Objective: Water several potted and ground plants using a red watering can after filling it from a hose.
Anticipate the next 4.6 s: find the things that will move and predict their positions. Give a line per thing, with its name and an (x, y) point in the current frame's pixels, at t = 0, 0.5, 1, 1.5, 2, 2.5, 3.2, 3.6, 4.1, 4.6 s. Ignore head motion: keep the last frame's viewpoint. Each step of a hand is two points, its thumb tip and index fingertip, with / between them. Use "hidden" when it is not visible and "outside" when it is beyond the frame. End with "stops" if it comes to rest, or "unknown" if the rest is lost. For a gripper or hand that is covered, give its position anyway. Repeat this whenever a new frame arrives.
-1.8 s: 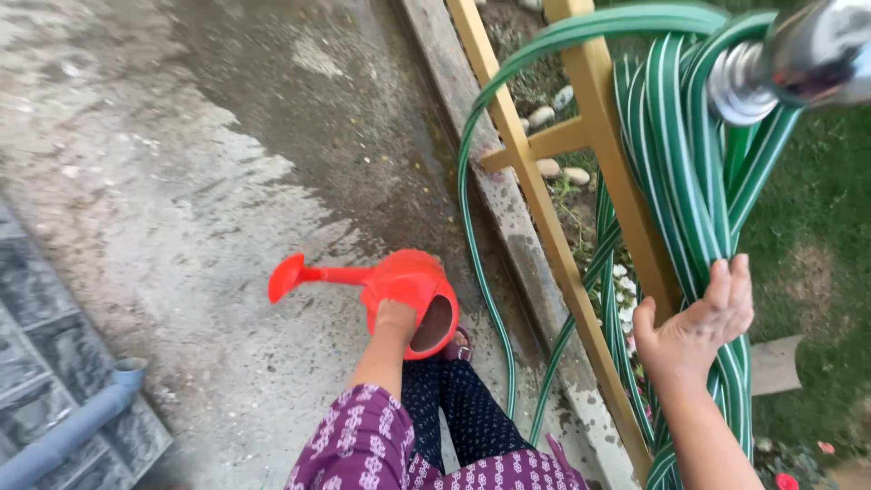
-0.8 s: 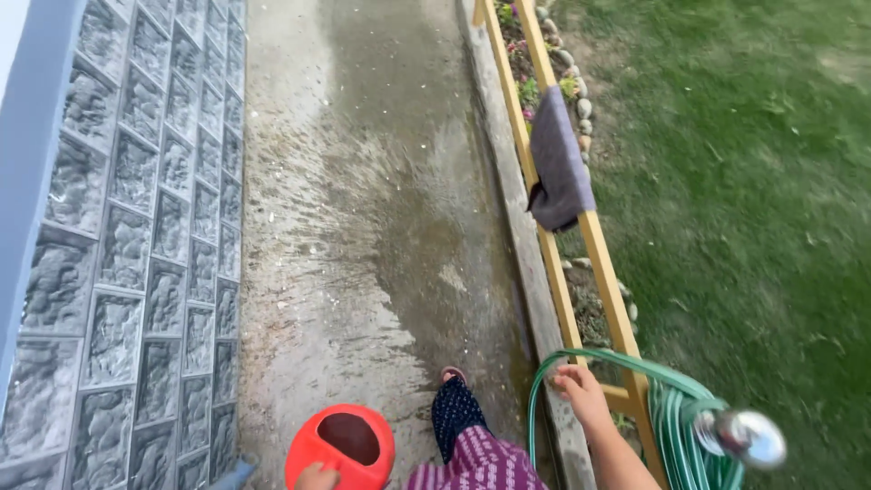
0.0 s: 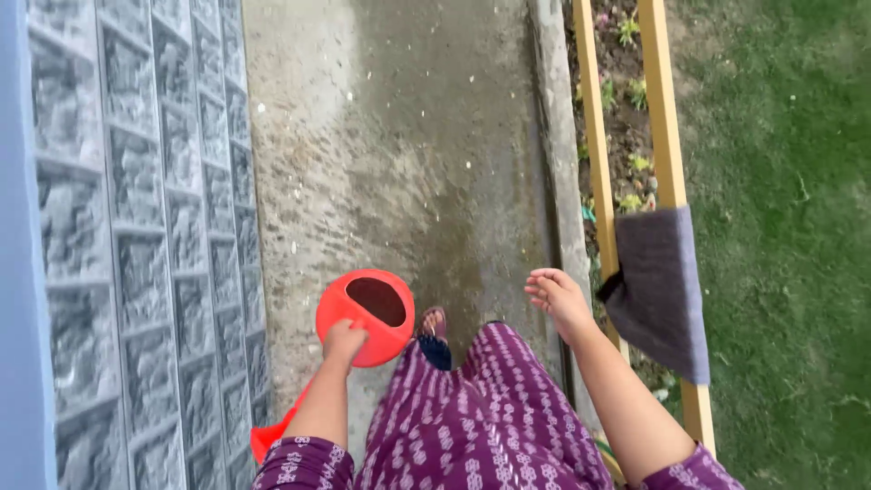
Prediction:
red plastic watering can: (363, 320) (388, 279) (437, 282) (461, 198) outside outside outside outside outside outside
left hand: (364, 332)/(356, 328) (385, 288)/(379, 281) (430, 301)/(429, 296) (447, 202)/(447, 202) outside outside outside outside outside outside
right hand: (543, 275)/(536, 272) (609, 280)/(601, 274) (486, 283)/(478, 274) (553, 192)/(546, 178) outside outside outside outside outside outside

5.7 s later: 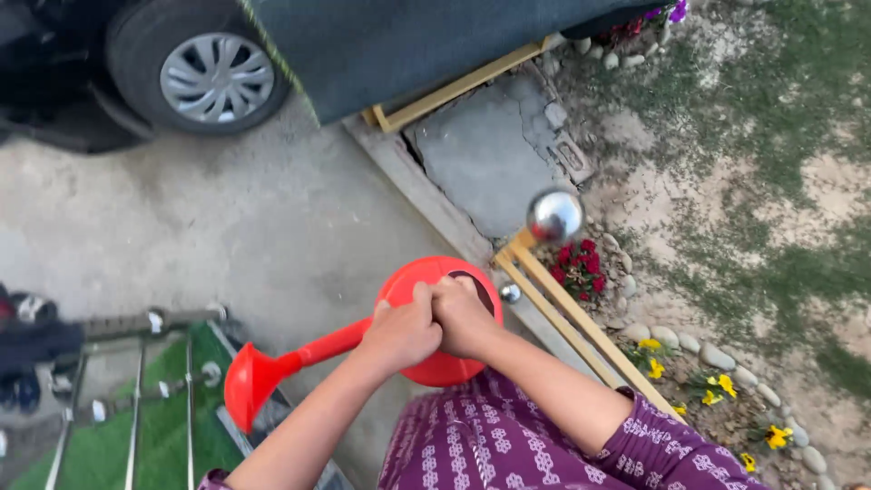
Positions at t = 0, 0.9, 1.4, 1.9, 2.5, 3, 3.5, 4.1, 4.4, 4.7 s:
red plastic watering can: (435, 320) outside outside outside outside outside outside outside outside outside
left hand: (427, 326)/(421, 301) outside outside outside outside outside outside outside outside outside
right hand: (426, 328)/(424, 322) (509, 11)/(520, 8) outside outside outside outside outside outside outside outside

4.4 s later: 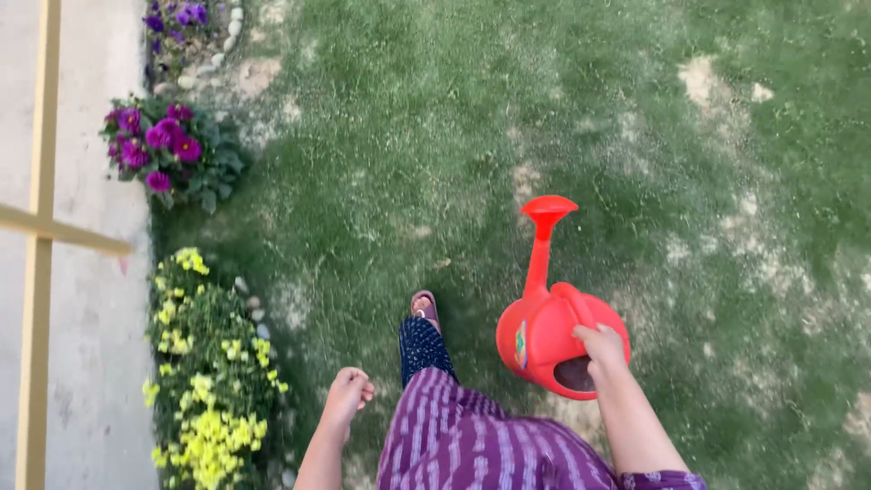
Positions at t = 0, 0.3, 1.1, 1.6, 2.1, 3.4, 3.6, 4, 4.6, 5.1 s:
red plastic watering can: (561, 339) (519, 214) outside outside outside outside outside outside outside outside
left hand: (364, 379)/(369, 377) (324, 217)/(328, 218) outside outside outside outside outside outside outside outside
right hand: (575, 327)/(579, 319) (531, 203)/(535, 202) outside outside outside outside outside outside outside outside

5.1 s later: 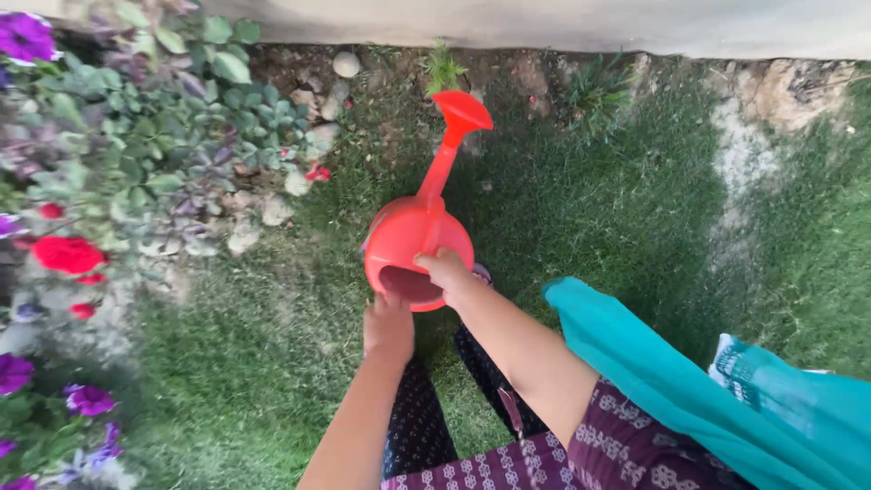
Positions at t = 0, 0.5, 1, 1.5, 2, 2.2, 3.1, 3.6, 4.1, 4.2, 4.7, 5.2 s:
red plastic watering can: (419, 249) (404, 265) (404, 265) (404, 265) (431, 257) (432, 263) (393, 412) (812, 390) outside outside outside outside
right hand: (416, 259)/(416, 256) (467, 345)/(460, 334) outside (542, 384)/(526, 372) (606, 371)/(590, 363) (653, 388)/(636, 381) outside outside outside outside outside outside

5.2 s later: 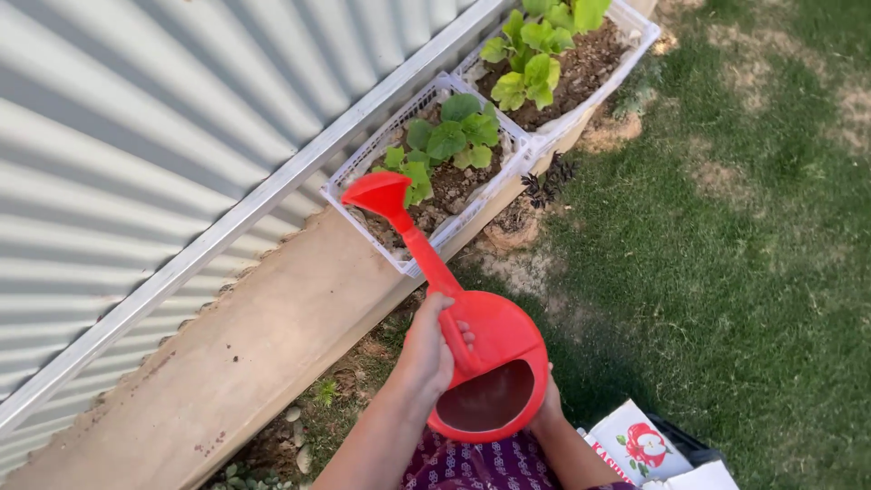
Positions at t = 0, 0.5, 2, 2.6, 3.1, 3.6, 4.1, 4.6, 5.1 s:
red plastic watering can: (482, 359) (504, 348) (498, 324) (498, 304) (501, 284) (494, 268) (461, 256) (442, 260) (445, 254)
left hand: (445, 299)/(456, 308) (465, 282)/(478, 293) (453, 259)/(460, 265) (461, 237)/(465, 243) (467, 211)/(471, 219) (475, 188)/(477, 195) (444, 176)/(450, 186) (419, 183)/(429, 190) (423, 178)/(433, 187)
right hand: (548, 360)/(515, 349) (586, 364)/(549, 362) (606, 349)/(565, 366) (611, 333)/(572, 349) (611, 319)/(571, 335) (607, 316)/(567, 328) (592, 311)/(554, 322) (581, 310)/(546, 324) (578, 308)/(544, 320)

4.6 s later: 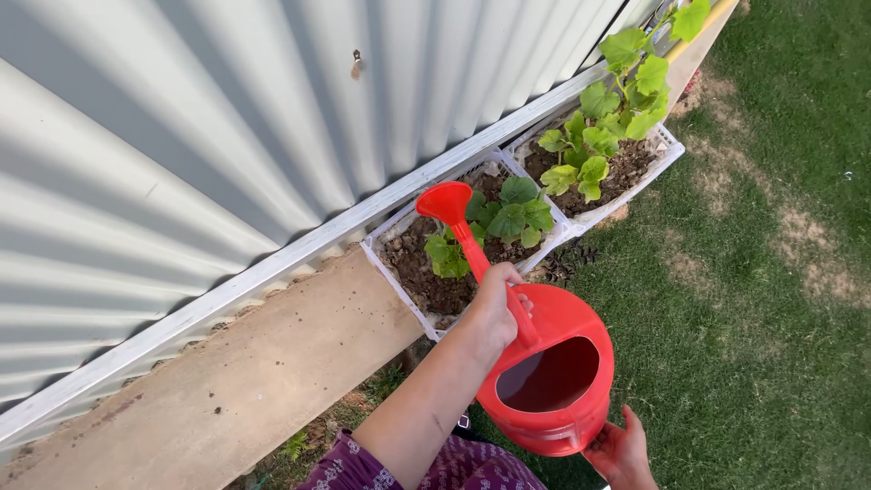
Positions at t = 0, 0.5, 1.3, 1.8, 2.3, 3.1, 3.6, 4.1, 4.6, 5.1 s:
red plastic watering can: (543, 363) (543, 358) (591, 327) (605, 308) (610, 299) (618, 293) (632, 297) (636, 313) (632, 350) (609, 378)
left hand: (517, 276)/(516, 280) (522, 272)/(520, 278) (579, 243)/(573, 251) (595, 220)/(586, 228) (599, 212)/(590, 219) (610, 206)/(600, 214) (630, 210)/(618, 218) (633, 230)/(623, 238) (623, 271)/(613, 275) (608, 300)/(596, 301)
right hand: (625, 407)/(584, 414) (622, 404)/(583, 409) (666, 367)/(628, 373) (679, 350)/(641, 357) (681, 342)/(645, 349) (687, 338)/(651, 344) (698, 345)/(663, 349) (703, 359)/(671, 363) (700, 394)/(668, 396) (676, 433)/(643, 430)

